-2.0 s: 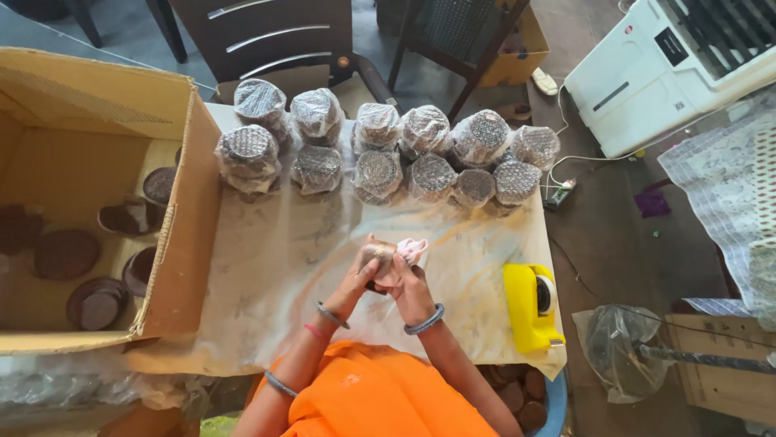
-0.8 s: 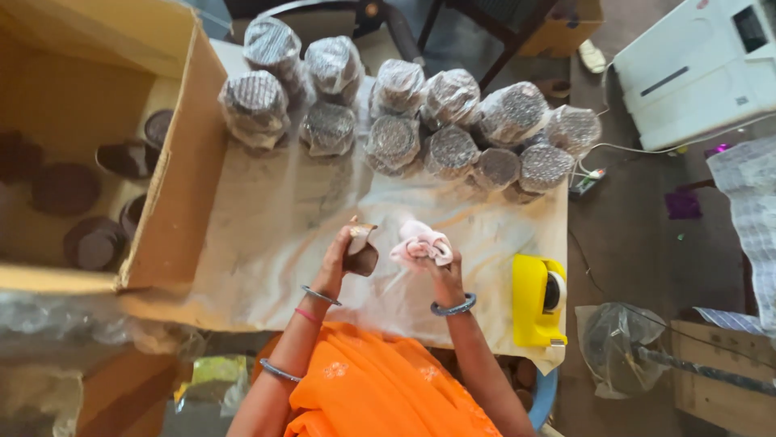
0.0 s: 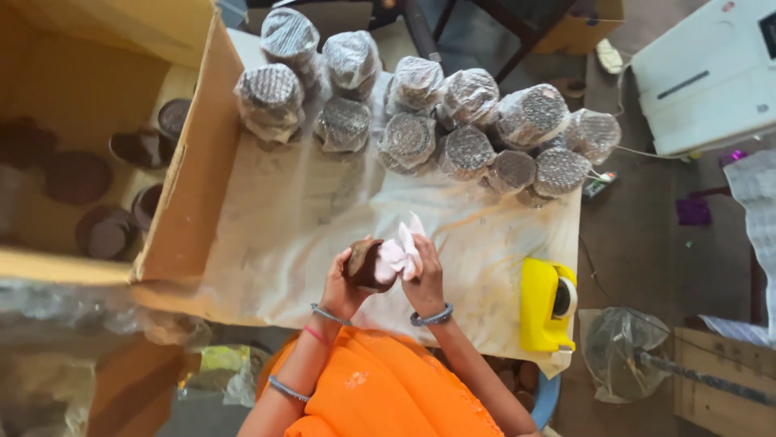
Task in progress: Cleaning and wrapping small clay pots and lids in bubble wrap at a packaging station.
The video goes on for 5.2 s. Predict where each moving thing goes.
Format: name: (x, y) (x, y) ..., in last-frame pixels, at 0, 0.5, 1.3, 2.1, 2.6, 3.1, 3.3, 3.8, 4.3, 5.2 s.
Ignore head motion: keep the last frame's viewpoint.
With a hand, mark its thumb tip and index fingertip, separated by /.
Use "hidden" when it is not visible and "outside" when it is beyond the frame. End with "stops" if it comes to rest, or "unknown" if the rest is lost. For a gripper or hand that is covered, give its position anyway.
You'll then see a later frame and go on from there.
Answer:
small brown clay pot: (366, 265) (379, 245) (378, 239) (367, 252) (370, 232) (373, 242) (368, 229) (372, 247) (376, 240) (371, 251)
pale pink wiping cloth: (399, 254) (396, 252) (372, 259) (391, 236) (417, 240) (392, 235) (414, 261) (401, 245) (383, 243) (396, 235)
left hand: (348, 249)/(372, 237) (371, 222)/(393, 221) (375, 223)/(389, 215) (364, 226)/(382, 221) (351, 205)/(373, 220) (371, 227)/(380, 213) (350, 210)/(376, 208) (363, 223)/(385, 233) (362, 226)/(376, 235) (366, 225)/(383, 233)
right hand: (408, 259)/(413, 235) (398, 252)/(402, 236) (370, 258)/(364, 254) (386, 241)/(390, 223) (422, 248)/(424, 227) (369, 264)/(370, 253) (401, 261)/(404, 258) (402, 247)/(401, 228) (375, 243)/(381, 233) (395, 243)/(398, 231)

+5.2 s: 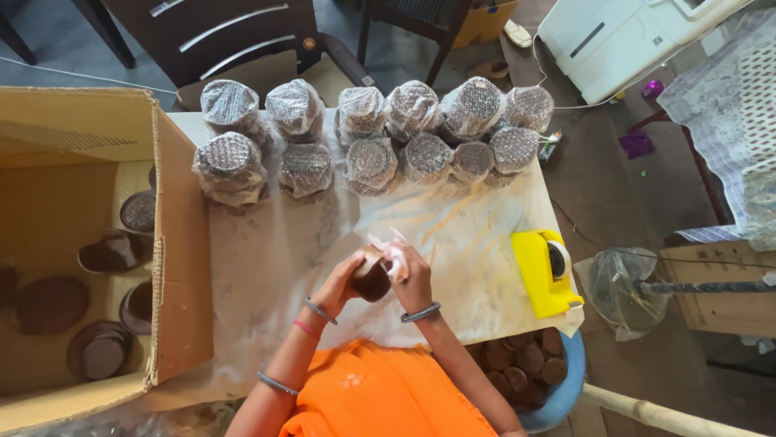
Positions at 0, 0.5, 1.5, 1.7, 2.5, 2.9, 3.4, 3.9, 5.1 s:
small brown clay pot: (370, 278) (363, 265) (368, 267) (375, 269) (382, 265) (373, 268) (364, 262) (368, 280) (369, 273)
pale pink wiping cloth: (389, 255) (368, 283) (409, 277) (409, 258) (382, 278) (383, 279) (406, 253) (388, 278) (370, 305)
left hand: (358, 255)/(375, 256) (352, 251)/(370, 256) (343, 257)/(357, 240) (361, 261)/(365, 246) (360, 258)/(354, 240) (360, 253)/(373, 248) (343, 240)/(375, 242) (359, 253)/(372, 238) (364, 257)/(371, 246)
right hand: (391, 262)/(389, 250) (375, 289)/(367, 266) (400, 277)/(400, 274) (399, 261)/(398, 261) (368, 292)/(376, 273) (368, 287)/(365, 278) (410, 268)/(417, 253) (376, 300)/(380, 306) (368, 303)/(356, 290)

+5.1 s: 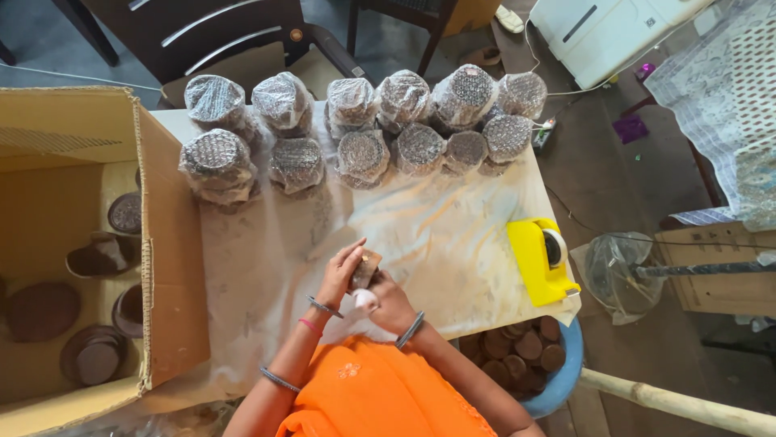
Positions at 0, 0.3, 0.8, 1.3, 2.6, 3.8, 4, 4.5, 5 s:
pale pink wiping cloth: (365, 300) (419, 257) (380, 279) (385, 270) (376, 277) (371, 266) (369, 269) (364, 257) (370, 284)
left hand: (358, 252)/(365, 240) (336, 235)/(361, 238) (358, 251)/(381, 250) (358, 249)/(373, 262) (352, 255)/(369, 269) (344, 247)/(372, 252) (342, 247)/(371, 252) (351, 256)/(367, 251) (351, 255)/(357, 234)
right hand: (363, 298)/(351, 286) (422, 272)/(420, 258) (367, 291)/(368, 282) (378, 291)/(369, 271) (376, 295)/(367, 280) (371, 281)/(384, 253) (382, 284)/(387, 257) (373, 272)/(367, 253) (373, 268)/(370, 254)

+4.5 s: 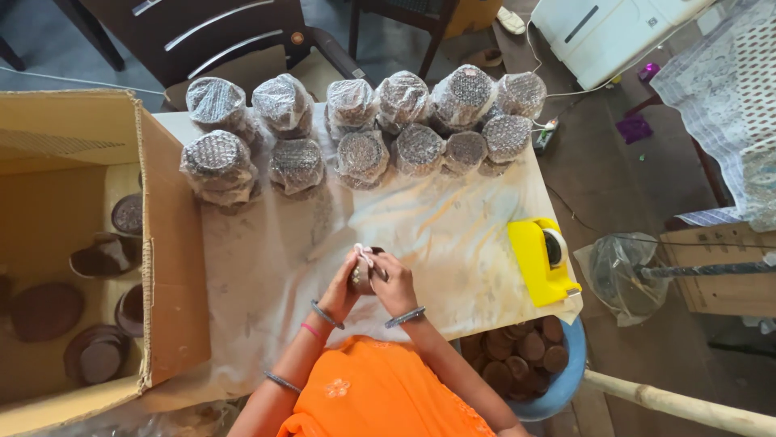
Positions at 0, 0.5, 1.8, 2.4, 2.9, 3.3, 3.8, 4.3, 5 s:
small brown clay pot: (364, 274) (362, 259) (370, 271) (359, 261) (360, 268) (356, 266) (370, 297) (356, 271) (359, 272)
pale pink wiping cloth: (364, 256) (369, 284) (379, 256) (365, 282) (371, 283) (375, 293) (371, 270) (374, 273) (384, 286)
left hand: (351, 256)/(367, 250) (351, 254)/(356, 234) (356, 252)/(362, 233) (346, 245)/(365, 238) (349, 247)/(372, 250) (344, 248)/(364, 244) (360, 258)/(377, 266) (342, 248)/(370, 249) (345, 247)/(367, 251)
right hand: (373, 271)/(367, 253) (373, 268)/(370, 254) (377, 272)/(372, 253) (365, 286)/(365, 265) (373, 288)/(366, 273) (378, 300)/(371, 280) (379, 272)/(372, 254) (379, 285)/(380, 258) (389, 297)/(382, 283)

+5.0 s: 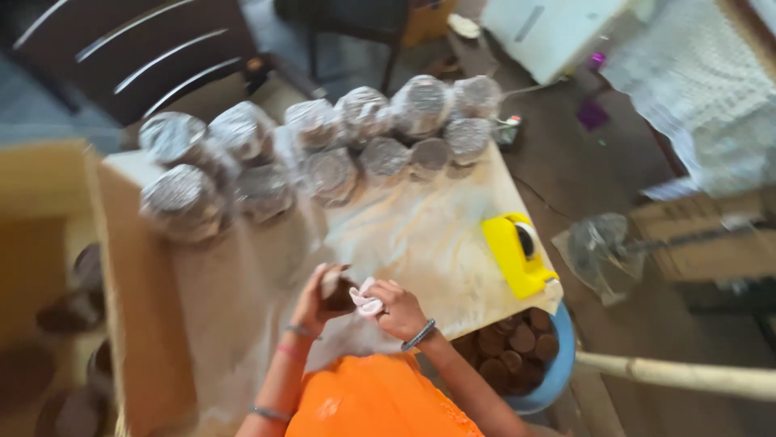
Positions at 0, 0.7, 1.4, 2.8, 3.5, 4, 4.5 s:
small brown clay pot: (338, 290) (335, 268) (317, 272) stops
pale pink wiping cloth: (366, 300) (400, 282) stops
left hand: (321, 268)/(344, 268) (340, 267)/(329, 250) (375, 312)/(372, 298) (359, 313)/(363, 308) stops
right hand: (371, 309)/(362, 298) (428, 300)/(442, 271) (477, 319)/(479, 312) (495, 315)/(504, 312) (455, 333)/(462, 334) (512, 325)/(522, 320) (492, 326)/(494, 323)

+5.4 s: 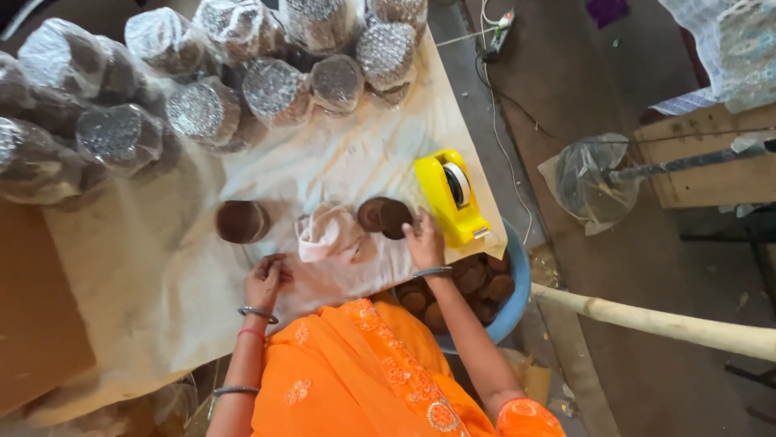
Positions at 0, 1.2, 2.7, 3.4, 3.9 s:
pale pink wiping cloth: (330, 233) (363, 248) (246, 197) (208, 242) (216, 245)
round brown clay lid: (394, 218) (352, 192) (234, 240) hidden hidden
overlapping brown clay lids: (377, 215) (378, 188) stops
left hand: (277, 261)/(284, 258) (350, 216)/(335, 190) (211, 228)/(235, 212) (202, 228)/(212, 222) (163, 235)/(180, 213)
right hand: (404, 225)/(417, 211) (366, 264)/(356, 246) (222, 223)/(218, 199) (180, 273)/(172, 249) (190, 273)/(170, 253)

